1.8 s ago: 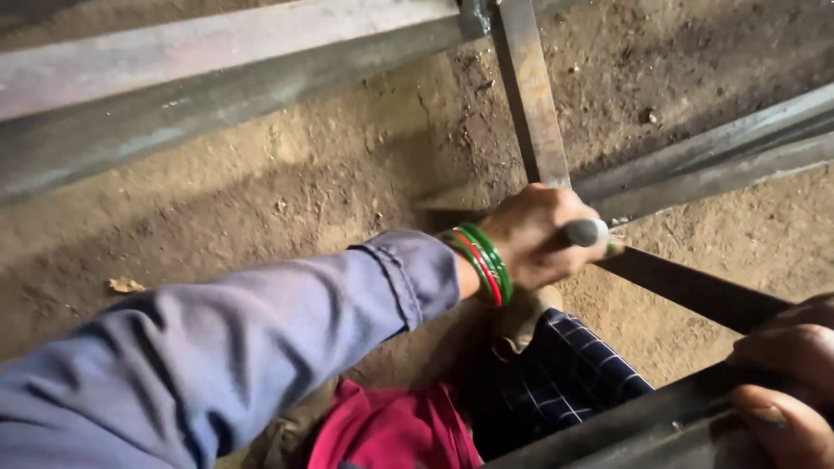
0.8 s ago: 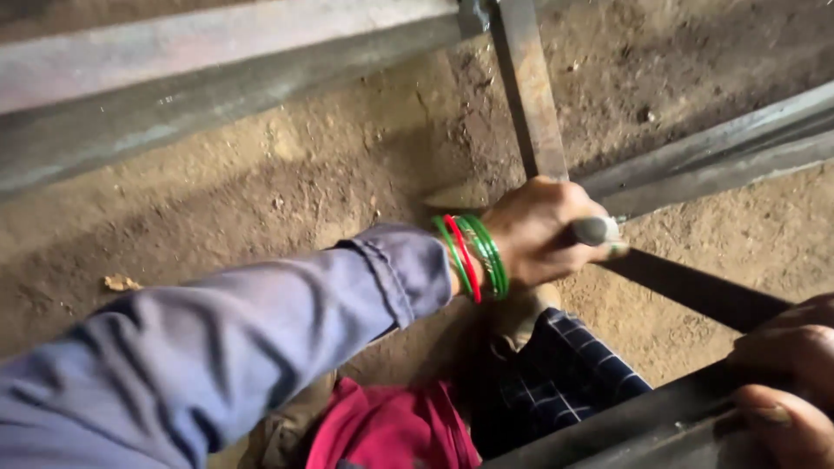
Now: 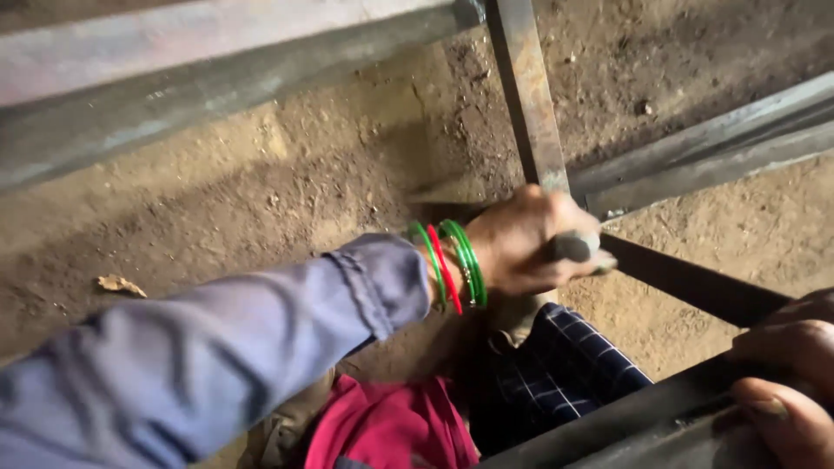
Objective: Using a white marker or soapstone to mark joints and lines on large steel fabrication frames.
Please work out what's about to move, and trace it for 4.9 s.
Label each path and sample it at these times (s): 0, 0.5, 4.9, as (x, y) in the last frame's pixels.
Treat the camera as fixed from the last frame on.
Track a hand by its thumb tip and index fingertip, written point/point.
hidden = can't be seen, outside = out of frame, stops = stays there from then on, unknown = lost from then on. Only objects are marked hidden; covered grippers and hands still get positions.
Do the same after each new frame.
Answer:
blue steel chisel: (560, 246) (530, 295) (322, 284)
left hand: (596, 270)/(568, 268) (553, 317)/(548, 312) (297, 298)/(323, 261)

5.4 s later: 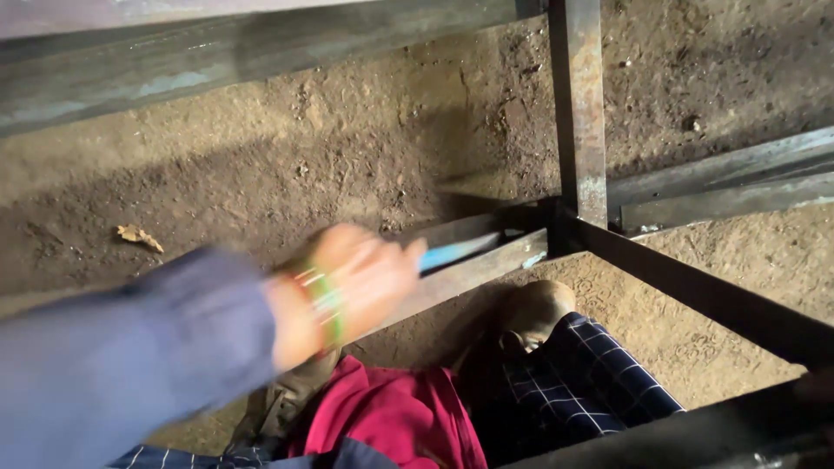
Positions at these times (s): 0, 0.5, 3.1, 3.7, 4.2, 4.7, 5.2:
blue steel chisel: (404, 267) (463, 250) (477, 236) (271, 268) (222, 224) (372, 360) outside
left hand: (405, 262)/(401, 249) (458, 255)/(453, 246) (484, 251)/(502, 216) (262, 283)/(291, 245) (129, 268)/(146, 207) (332, 432)/(351, 355) outside

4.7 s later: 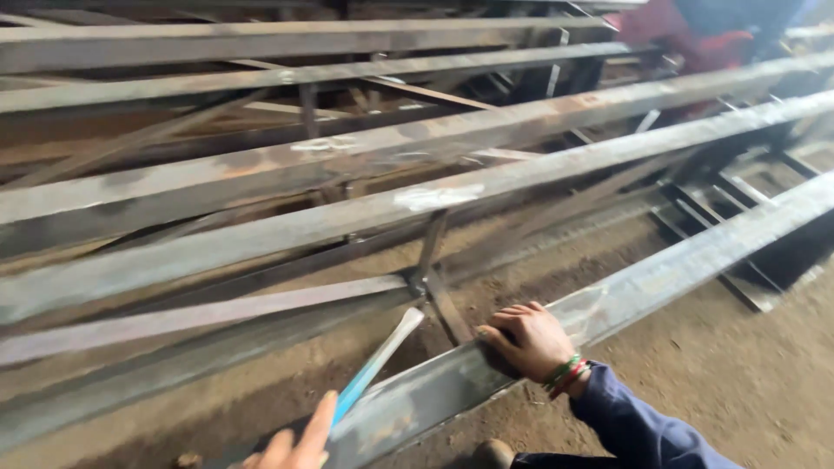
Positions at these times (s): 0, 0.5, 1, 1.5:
blue steel chisel: (341, 406) (379, 428) (422, 391) (410, 403)
left hand: (321, 459)/(331, 402) (374, 467)/(362, 428) (423, 428)/(406, 370) (423, 440)/(395, 395)
right hand: (484, 332)/(498, 336) (514, 335)/(523, 339) (550, 298)/(554, 297) (549, 312)/(555, 313)

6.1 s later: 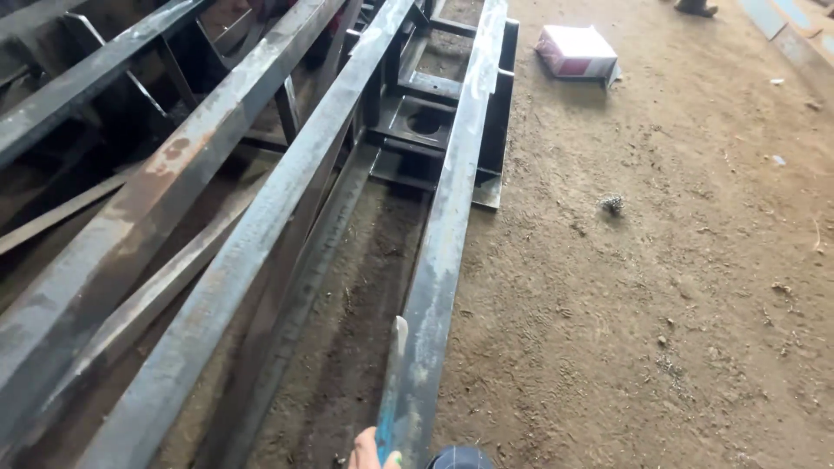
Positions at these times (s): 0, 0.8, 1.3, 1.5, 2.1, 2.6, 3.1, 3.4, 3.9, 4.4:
blue steel chisel: hidden hidden (354, 408) (352, 378) (359, 388) (344, 432) outside outside outside outside

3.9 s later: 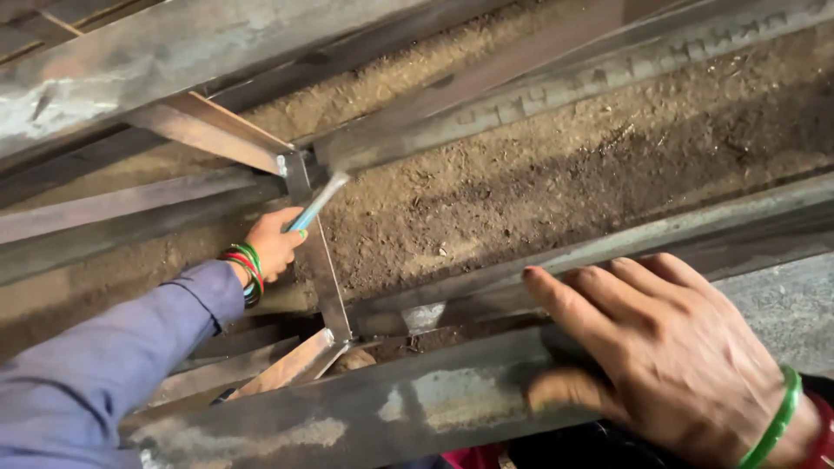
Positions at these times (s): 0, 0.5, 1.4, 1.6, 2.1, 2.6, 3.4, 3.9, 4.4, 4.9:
blue steel chisel: (301, 221) (399, 164) (298, 224) (340, 237) (337, 233) (329, 223) (345, 249) (295, 260) (165, 249) (108, 274)
left hand: (307, 233)/(310, 205) (394, 173)/(396, 154) (317, 215)/(321, 209) (350, 229)/(339, 216) (340, 218)/(321, 195) (333, 212)/(324, 192) (341, 230)/(321, 205) (309, 240)/(299, 222) (190, 202)/(191, 193) (164, 209)/(171, 184)
right hand: (543, 387)/(549, 276) (540, 419)/(558, 299) (564, 401)/(573, 297) (562, 396)/(568, 291) (579, 405)/(575, 306) (578, 402)/(567, 305) (587, 402)/(578, 305) (597, 402)/(594, 306) (603, 401)/(600, 303) (608, 399)/(600, 299)

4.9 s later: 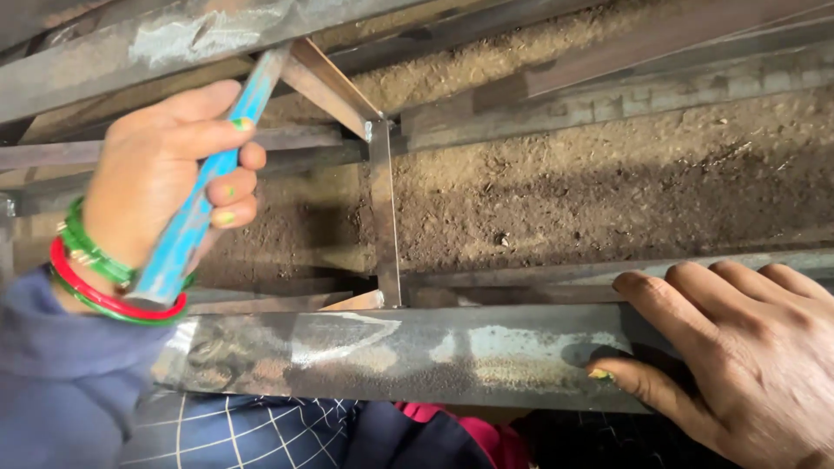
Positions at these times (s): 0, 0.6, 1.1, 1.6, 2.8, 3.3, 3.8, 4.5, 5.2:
blue steel chisel: (215, 169) (266, 161) (248, 136) (242, 139) (399, 90) (349, 103) (437, 67) (644, 9) (548, 45)
left hand: (259, 127)/(267, 111) (287, 172)/(285, 123) (275, 141)/(254, 108) (273, 148)/(256, 127) (408, 110)/(417, 46) (373, 114)/(371, 47) (458, 84)/(468, 8) (656, 32)/outside (561, 66)/outside
right hand: (615, 373)/(632, 280) (603, 356)/(631, 272) (586, 356)/(632, 288) (574, 355)/(630, 300) (581, 356)/(641, 307) (588, 347)/(647, 299) (593, 350)/(654, 300) (604, 372)/(658, 315) (610, 365)/(669, 307)

